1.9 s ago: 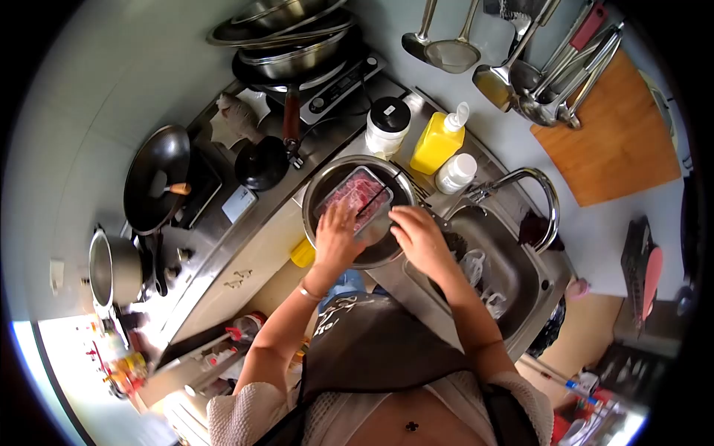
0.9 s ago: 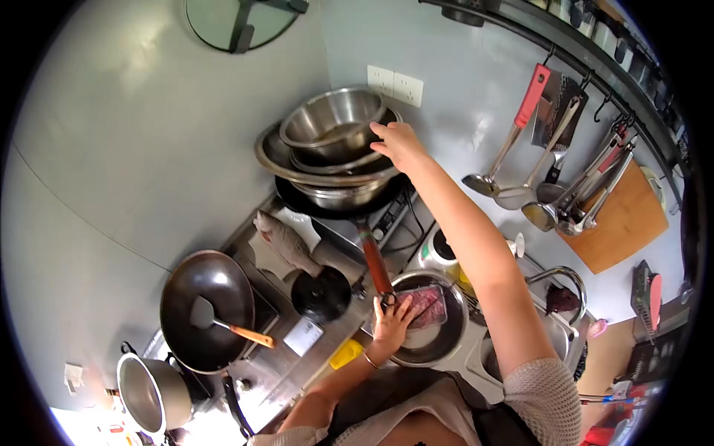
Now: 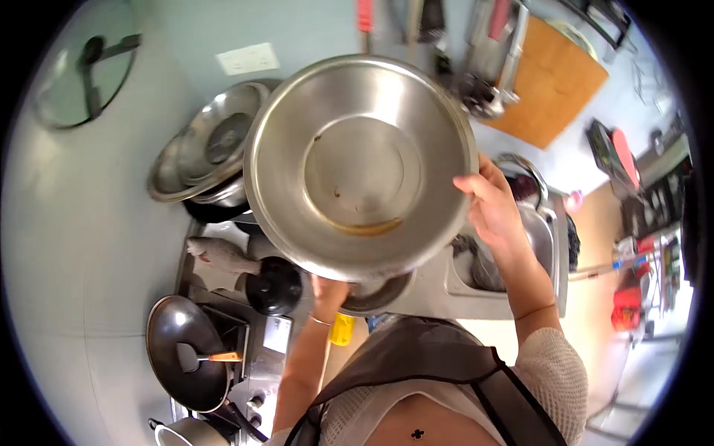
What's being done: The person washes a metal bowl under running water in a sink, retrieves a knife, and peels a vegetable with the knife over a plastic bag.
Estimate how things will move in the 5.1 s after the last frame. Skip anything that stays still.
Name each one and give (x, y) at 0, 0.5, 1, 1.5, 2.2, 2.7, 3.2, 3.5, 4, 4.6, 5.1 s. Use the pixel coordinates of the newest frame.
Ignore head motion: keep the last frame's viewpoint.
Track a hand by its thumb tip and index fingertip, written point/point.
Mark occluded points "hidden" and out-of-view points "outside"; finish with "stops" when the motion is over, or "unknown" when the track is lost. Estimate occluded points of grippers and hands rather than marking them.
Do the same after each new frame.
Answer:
stainless steel mixing bowl: (360, 167) (530, 258) (417, 306) (482, 267) (509, 246) stops
steel wool scrubber: (459, 243) (459, 243) (459, 243) (459, 243) (459, 243) (473, 248) (503, 249) (495, 266) (482, 250) (489, 262) (483, 247)
left hand: (348, 267)/(348, 253) (467, 278)/(474, 275) (450, 354)/(448, 350) (482, 313)/(483, 304) (503, 267)/(492, 265) (496, 263)/(486, 261) (492, 258)/(483, 246) stops
right hand: (461, 177)/(452, 157) (574, 283)/(573, 268) (516, 261)/(528, 244) (500, 282)/(495, 278) (478, 253)/(478, 254) (457, 259)/(455, 252) (503, 253)/(499, 234) (503, 275)/(495, 274) (491, 256)/(490, 256) (496, 264)/(495, 264) (483, 257)/(484, 256)

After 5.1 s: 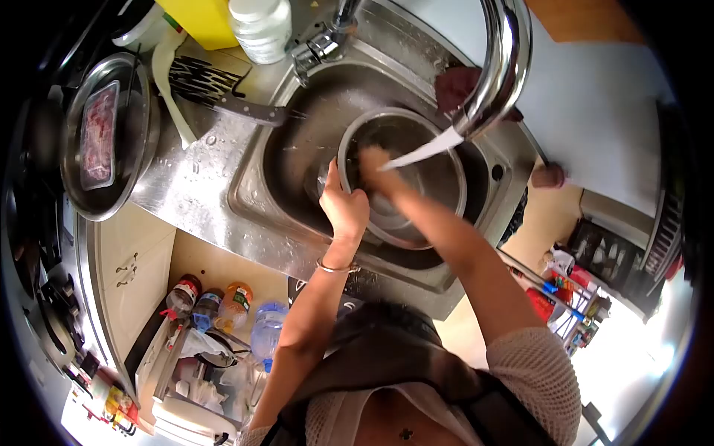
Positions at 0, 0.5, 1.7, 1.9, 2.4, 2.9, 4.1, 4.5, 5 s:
stainless steel mixing bowl: (402, 178) (401, 176) (397, 171) (397, 169) (426, 159) (397, 169) (382, 164) (395, 176) (393, 169)
steel wool scrubber: (367, 155) (352, 152) (415, 174) (423, 174) (448, 166) (340, 152) (434, 172) (418, 122) (324, 121)
left hand: (350, 190)/(338, 157) (350, 178)/(338, 162) (340, 190)/(338, 181) (338, 200)/(337, 199) (365, 186)/(367, 184) (332, 172)/(326, 169) (327, 164)/(325, 140) (337, 180)/(340, 164) (324, 148)/(329, 152)
right hand: (359, 169)/(362, 168) (346, 150)/(344, 155) (427, 182)/(415, 172) (431, 183)/(420, 165) (454, 177)/(447, 158) (349, 168)/(339, 159) (423, 197)/(423, 192) (398, 150)/(394, 144) (331, 152)/(328, 129)

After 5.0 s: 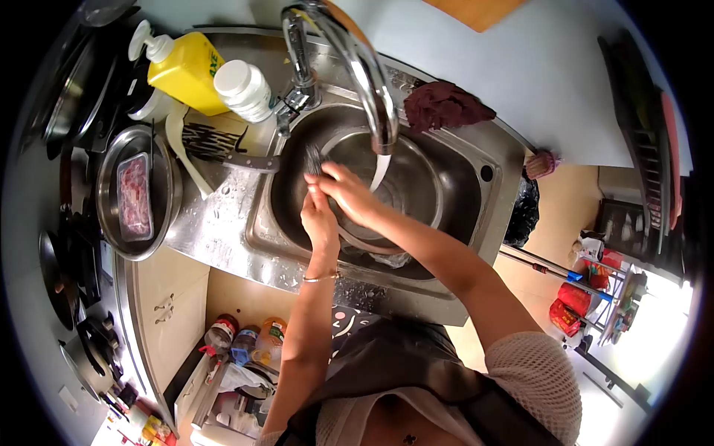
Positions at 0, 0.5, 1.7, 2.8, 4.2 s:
stainless steel mixing bowl: (379, 192) (384, 193) (403, 237) (251, 249) (231, 256)
clear plastic bag: (390, 259) (390, 259) hidden (377, 221) (360, 254)
steel wool scrubber: (315, 162) (415, 127) (273, 57) stops
chrome faucet handle: (286, 113) (286, 113) (286, 113) (286, 113) (305, 107)
left hand: (315, 184)/(324, 187) (328, 211)/(328, 206) (322, 259)/(314, 262) (193, 288)/(187, 260) (213, 316)/(197, 305)
right hand: (323, 187)/(318, 168) (426, 134)/(413, 103) (468, 209)/(466, 199) (380, 242)/(418, 223) (293, 123)/(290, 117)

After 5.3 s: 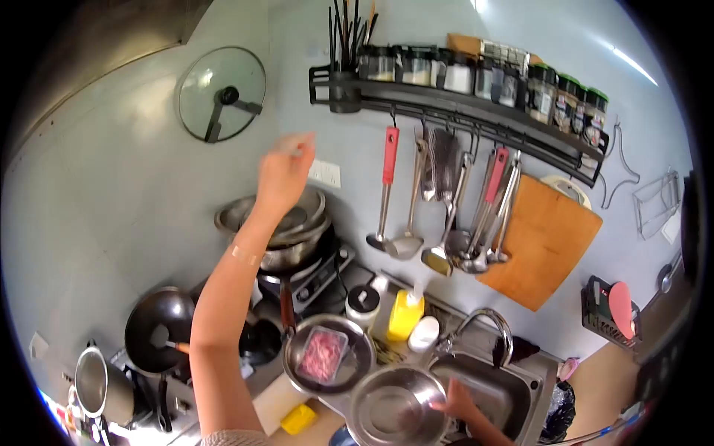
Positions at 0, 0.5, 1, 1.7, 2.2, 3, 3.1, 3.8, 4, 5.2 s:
stainless steel mixing bowl: (396, 408) (408, 396) (404, 402) (407, 402) stops
black-handled kitchen knife: (344, 50) (339, 34) (344, 25) (395, 126) (455, 325) (561, 440) (569, 438) (558, 438) (560, 425) (538, 430)
small brown taro root: hidden hidden hidden hidden hidden hidden hidden (468, 417) (495, 415) (518, 406)
left hand: (309, 147)/(312, 138) (342, 63)/(337, 58) (340, 33)/(338, 39) unknown
right hand: (427, 409)/(451, 379) (439, 404)/(455, 392) (450, 409)/(457, 399) unknown

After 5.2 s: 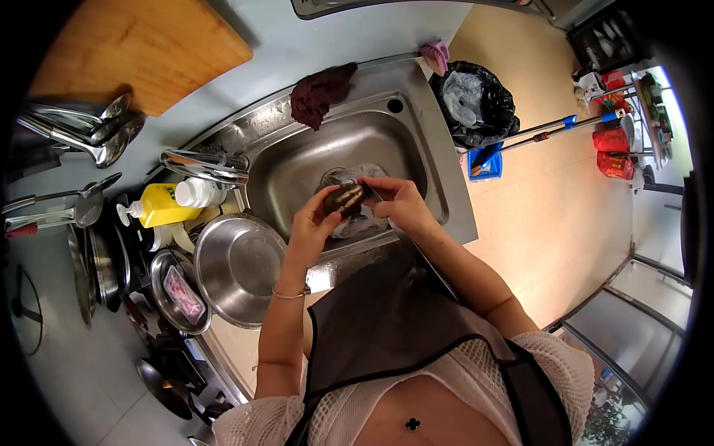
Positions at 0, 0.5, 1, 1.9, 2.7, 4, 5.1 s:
black-handled kitchen knife: (402, 234) (403, 259) (407, 242) (420, 255) (414, 252) (425, 242) (422, 250)
small brown taro root: (345, 200) (349, 195) (349, 207) (375, 188) (370, 189) (366, 197) (362, 198)
left hand: (343, 211)/(338, 186) (346, 213)/(339, 184) (340, 217)/(342, 194) (362, 195)/(365, 176) (362, 204)/(360, 179) (359, 208)/(359, 184) (347, 201)/(353, 182)
right hand: (370, 215)/(359, 175) (361, 216)/(359, 178) (374, 225)/(360, 184) (383, 205)/(383, 172) (384, 204)/(381, 171) (382, 219)/(375, 178) (380, 219)/(370, 181)

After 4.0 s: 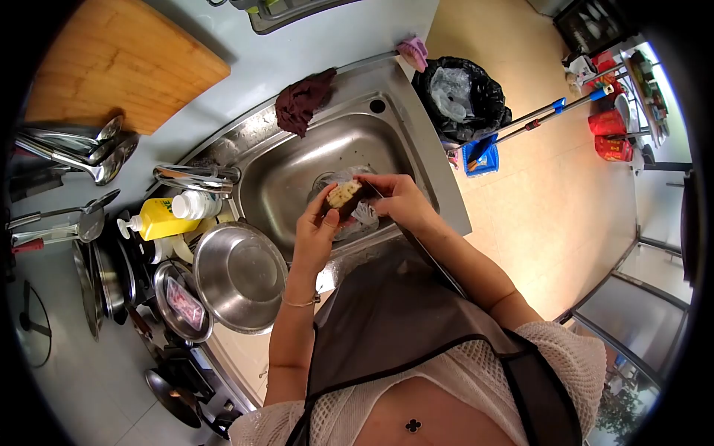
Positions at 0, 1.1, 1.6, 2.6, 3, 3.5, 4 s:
black-handled kitchen knife: (407, 236) (406, 245) (405, 248) (402, 253) (410, 243) (404, 256) (403, 255)

